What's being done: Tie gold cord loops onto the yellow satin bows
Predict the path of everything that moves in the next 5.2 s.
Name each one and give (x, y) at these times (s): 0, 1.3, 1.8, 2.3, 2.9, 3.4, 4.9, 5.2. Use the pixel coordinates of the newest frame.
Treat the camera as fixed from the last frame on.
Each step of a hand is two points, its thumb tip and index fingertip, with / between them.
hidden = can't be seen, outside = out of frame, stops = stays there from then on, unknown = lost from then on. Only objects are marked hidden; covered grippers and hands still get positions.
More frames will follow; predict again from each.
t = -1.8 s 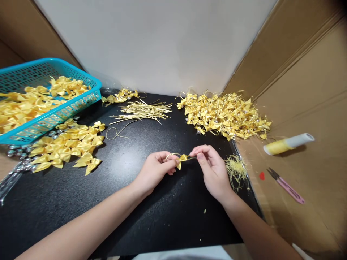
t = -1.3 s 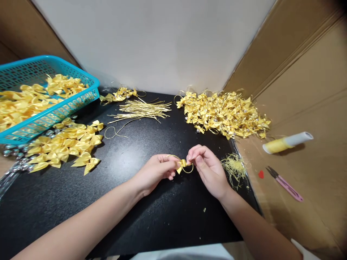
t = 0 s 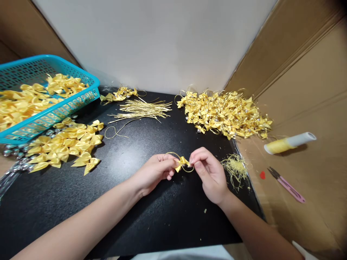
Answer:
yellow satin bow with gold cord loop: (182, 163) (181, 166) (181, 167) (178, 174) (179, 172) (182, 170) stops
left hand: (181, 165)/(179, 167) (182, 166)/(178, 169) (180, 165)/(182, 167) (185, 170)/(183, 173) (186, 165)/(180, 170) (185, 168)/(181, 168) (183, 172)/(188, 172) (179, 172)/(188, 171)
right hand: (196, 162)/(191, 166) (183, 166)/(187, 164) (185, 164)/(191, 169) (180, 172)/(187, 174) (184, 170)/(189, 170) (190, 166)/(191, 160) (190, 168)/(190, 173) (191, 168)/(189, 174)

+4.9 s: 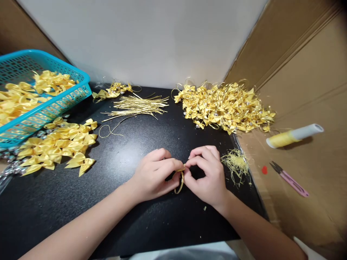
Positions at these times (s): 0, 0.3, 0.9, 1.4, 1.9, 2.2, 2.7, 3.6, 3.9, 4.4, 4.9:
yellow satin bow with gold cord loop: (182, 172) (180, 170) (180, 166) (182, 164) (182, 163) (179, 165) (178, 170) (179, 170) (177, 172) (180, 174) (182, 174)
left hand: (181, 171)/(185, 171) (177, 170)/(185, 170) (186, 170)/(184, 168) (182, 166)/(183, 165) (179, 166)/(183, 163) (179, 166)/(183, 167) (179, 167)/(178, 171) (184, 167)/(182, 166) (182, 165)/(179, 164) (181, 167)/(182, 172) (183, 173)/(182, 173)

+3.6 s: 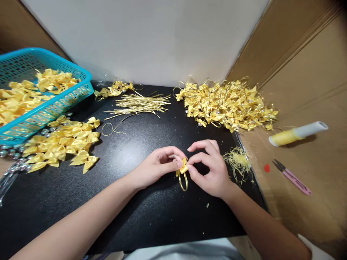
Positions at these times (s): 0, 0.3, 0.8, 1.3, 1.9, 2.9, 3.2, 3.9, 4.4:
yellow satin bow with gold cord loop: (182, 168) (180, 169) (183, 172) (185, 171) (185, 169) (185, 159) (187, 151) (178, 147) (175, 151)
left hand: (187, 164)/(185, 164) (185, 162)/(182, 161) (184, 164)/(185, 169) (186, 170)/(185, 170) (184, 169)/(183, 168) (185, 160)/(184, 158) (179, 157)/(178, 147) (179, 147)/(176, 142) (174, 151)/(179, 149)
right hand: (190, 164)/(188, 168) (189, 167)/(188, 172) (190, 166)/(190, 170) (189, 165)/(191, 170) (188, 162)/(189, 168) (184, 161)/(187, 162) (191, 153)/(192, 155) (203, 154)/(201, 155) (183, 163)/(183, 153)

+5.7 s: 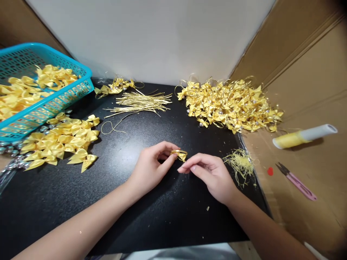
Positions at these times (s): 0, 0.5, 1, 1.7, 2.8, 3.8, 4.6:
yellow satin bow with gold cord loop: (180, 155) (178, 152) (179, 157) (179, 160) (182, 161) (183, 172) (180, 157)
left hand: (179, 155)/(180, 153) (177, 155)/(178, 155) (177, 158)/(178, 160) (176, 164)/(176, 164) (184, 165)/(179, 167) (190, 165)/(187, 174) (182, 160)/(180, 148)
right hand: (189, 164)/(182, 170) (186, 159)/(184, 157) (189, 158)/(186, 155) (205, 148)/(205, 146) (212, 150)/(208, 149) (200, 156)/(196, 157) (190, 153)/(187, 154)

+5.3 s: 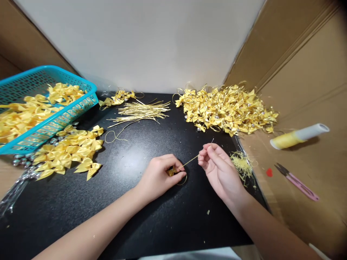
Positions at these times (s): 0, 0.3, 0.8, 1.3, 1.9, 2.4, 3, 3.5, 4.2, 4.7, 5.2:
yellow satin bow with gold cord loop: (174, 172) (179, 180) (175, 169) (178, 171) (176, 172) (180, 162) stops
left hand: (184, 173)/(182, 175) (185, 169)/(176, 179) (186, 168)/(189, 167) (182, 163)/(186, 170) (177, 163)/(181, 175) (180, 163)/(183, 165) (177, 162)/(175, 171) (176, 161)/(173, 172) (178, 161)/(176, 171) (178, 161)/(177, 171) (178, 164)/(174, 175)
right hand: (207, 147)/(205, 148) (188, 168)/(184, 171) (185, 168)/(178, 170) (184, 165)/(183, 165) (186, 162)/(187, 165) (188, 159)/(188, 163) (187, 159)/(187, 163) (188, 158)/(187, 163) (187, 158)/(187, 164) (187, 157)/(188, 163) (185, 160)/(187, 166)

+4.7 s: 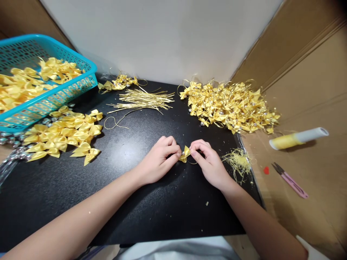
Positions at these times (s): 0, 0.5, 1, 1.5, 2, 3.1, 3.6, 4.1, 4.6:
yellow satin bow with gold cord loop: (185, 155) (185, 155) (184, 162) (181, 161) stops
left hand: (181, 152)/(179, 163) (181, 156)/(176, 166) (183, 160)/(178, 169) (183, 157)/(179, 166) (187, 160)/(187, 158) (186, 161)/(186, 159) (184, 161)/(185, 161) (190, 167)/(188, 159) (187, 165)/(186, 166)
right hand: (191, 150)/(190, 156) (189, 152)/(190, 158) (187, 156)/(189, 163) (185, 159)/(184, 159) (188, 156)/(188, 161) (198, 150)/(200, 157) (205, 144)/(206, 150) (205, 145)/(206, 151) (211, 141)/(212, 148)

